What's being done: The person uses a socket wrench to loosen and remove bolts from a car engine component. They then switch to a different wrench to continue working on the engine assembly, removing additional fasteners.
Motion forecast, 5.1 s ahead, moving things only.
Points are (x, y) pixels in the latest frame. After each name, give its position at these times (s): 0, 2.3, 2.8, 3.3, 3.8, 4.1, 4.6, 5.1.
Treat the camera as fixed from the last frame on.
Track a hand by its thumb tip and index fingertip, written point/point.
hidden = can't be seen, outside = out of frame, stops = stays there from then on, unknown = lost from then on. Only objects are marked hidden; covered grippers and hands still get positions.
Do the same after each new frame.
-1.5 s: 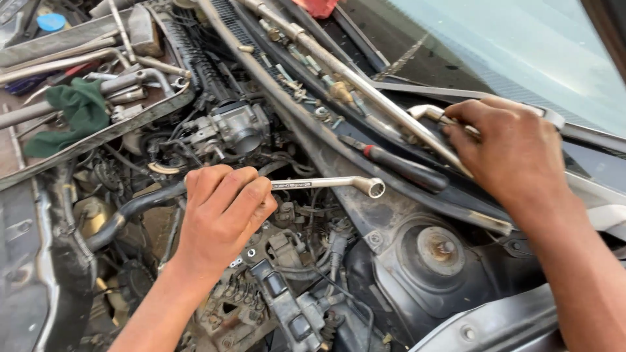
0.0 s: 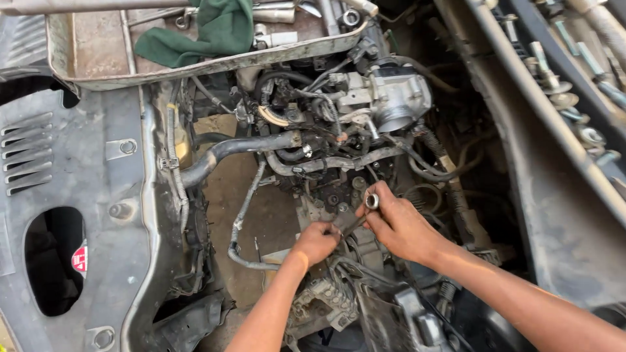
silver offset ring wrench: (352, 221) (333, 229) (336, 238) (338, 244) (317, 219) (321, 213) (321, 218) (337, 220)
left hand: (342, 237)/(342, 235) (373, 282)/(359, 299) (332, 252)/(337, 251) (328, 250)/(339, 247) (327, 237)/(334, 227) (325, 237)/(329, 227) (322, 232)/(320, 230) (329, 230)/(332, 240)
right hand: (369, 212)/(365, 209) (333, 223)/(336, 215) (334, 236)/(339, 229) (335, 245)/(338, 236) (299, 197)/(328, 218) (298, 193)/(313, 191) (313, 213)/(321, 220) (329, 220)/(334, 228)

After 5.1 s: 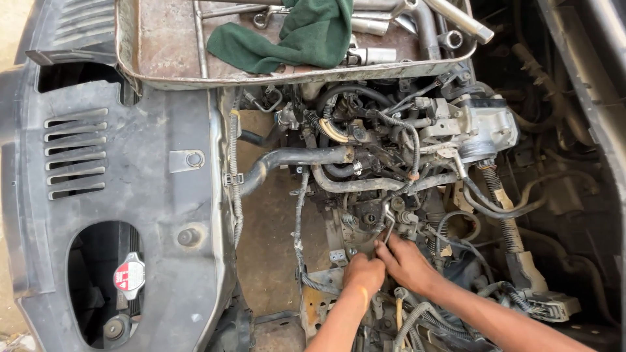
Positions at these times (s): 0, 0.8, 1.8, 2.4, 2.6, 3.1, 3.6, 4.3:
silver offset ring wrench: (382, 244) (368, 240) (391, 259) (390, 269) (390, 259) (389, 262) (387, 275) (357, 240)
left hand: (376, 256)/(374, 265) (359, 245)/(365, 249) (372, 260)/(364, 258) (369, 245)/(376, 268) (365, 234)/(377, 263) (363, 228)/(373, 263) (374, 235)/(380, 269) (354, 232)/(363, 254)
right hand: (376, 244)/(377, 253) (360, 240)/(369, 253) (378, 260)/(386, 277) (377, 269)/(385, 282) (375, 249)/(382, 269) (376, 254)/(386, 270) (376, 286)/(375, 286) (346, 231)/(359, 247)

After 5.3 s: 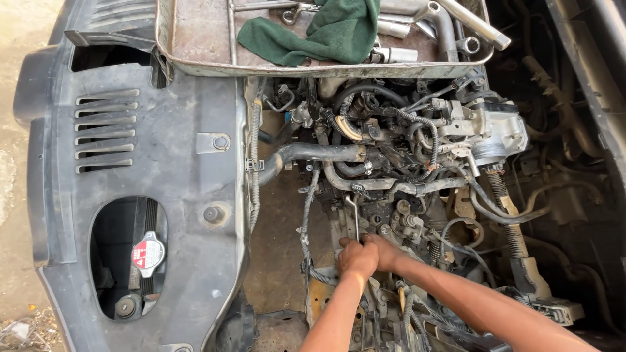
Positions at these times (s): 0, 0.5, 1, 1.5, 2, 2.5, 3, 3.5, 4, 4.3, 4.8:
silver offset ring wrench: (358, 241) (389, 255) (392, 254) (391, 257) (357, 245) (373, 243) (380, 254) (379, 276) (387, 272) (389, 281) (356, 241)
left hand: (370, 238)/(356, 249) (390, 245)/(381, 258) (388, 244)/(384, 255) (386, 231)/(381, 246) (366, 237)/(365, 252) (382, 249)/(376, 260) (377, 250)/(371, 260) (375, 234)/(370, 257) (364, 234)/(375, 271) (372, 239)/(368, 253) (368, 256)/(367, 267)
right hand: (358, 259)/(361, 253) (377, 265)/(378, 265) (383, 261)/(385, 277) (390, 267)/(398, 279) (357, 257)/(362, 255) (372, 259)/(369, 254) (369, 263)/(373, 266) (375, 289)/(386, 294) (395, 288)/(381, 287) (401, 297)/(385, 296) (350, 250)/(360, 252)

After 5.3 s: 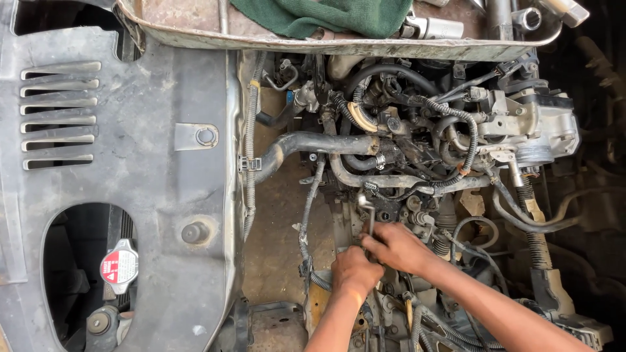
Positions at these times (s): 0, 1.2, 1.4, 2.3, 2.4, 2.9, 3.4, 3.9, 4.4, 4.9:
silver offset ring wrench: (369, 238) (403, 283) (395, 264) (388, 255) (391, 260) (396, 267) (376, 246) (379, 249) (398, 255) (397, 266)
left hand: (376, 270)/(372, 270) (389, 295)/(390, 288) (381, 292)/(386, 285) (374, 279)/(374, 275) (373, 283)/(377, 283) (379, 294)/(381, 288) (373, 284)/(370, 278) (375, 269)/(370, 274) (376, 285)/(375, 283) (380, 291)/(375, 287)
right hand: (362, 239)/(373, 251) (403, 301)/(388, 298) (396, 274)/(385, 276) (379, 254)/(389, 273) (382, 257)/(395, 281) (391, 267)/(401, 279) (366, 235)/(377, 257) (370, 248)/(373, 259) (388, 258)/(389, 274) (387, 265)/(396, 279)

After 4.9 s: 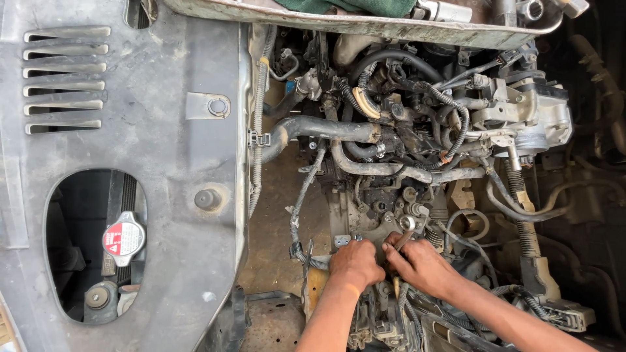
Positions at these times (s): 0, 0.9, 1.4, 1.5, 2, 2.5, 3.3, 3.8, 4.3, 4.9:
silver offset ring wrench: (393, 249) (385, 241) (360, 227) (366, 225) (396, 243) (396, 256) (367, 229) (376, 228) (400, 249) (404, 254)
left hand: (376, 274)/(371, 271) (379, 269)/(373, 271) (373, 255)/(363, 258) (374, 257)/(366, 259) (370, 267)/(370, 267) (372, 271)/(371, 269) (376, 256)/(369, 260) (370, 262)/(367, 264) (376, 265)/(372, 269) (381, 269)/(373, 270)
right hand: (385, 247)/(392, 262) (376, 240)/(383, 247) (352, 228)/(361, 244) (358, 231)/(368, 243) (386, 240)/(384, 254) (386, 264)/(395, 275) (362, 225)/(366, 244) (371, 232)/(372, 238) (390, 255)/(385, 258) (393, 257)/(392, 265)

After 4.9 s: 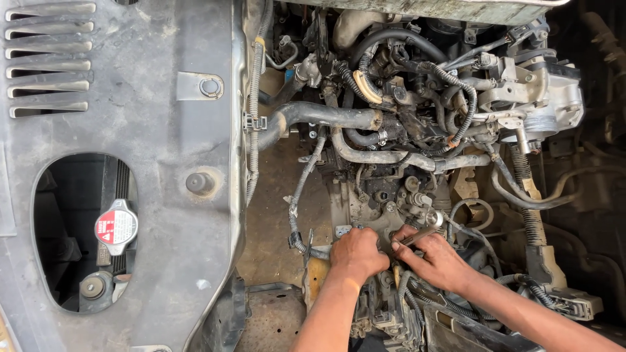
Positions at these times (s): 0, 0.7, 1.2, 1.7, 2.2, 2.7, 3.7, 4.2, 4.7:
silver offset ring wrench: (407, 242) (403, 242) (388, 224) (394, 234) (362, 218) (398, 238) (363, 220) (377, 218) (399, 231)
right hand: (395, 245)/(395, 253) (395, 246)/(392, 254) (386, 227)/(389, 241) (386, 244)/(392, 254) (355, 218)/(362, 222) (387, 241)/(389, 251) (353, 223)/(363, 228) (369, 222)/(371, 228) (390, 234)/(394, 241)

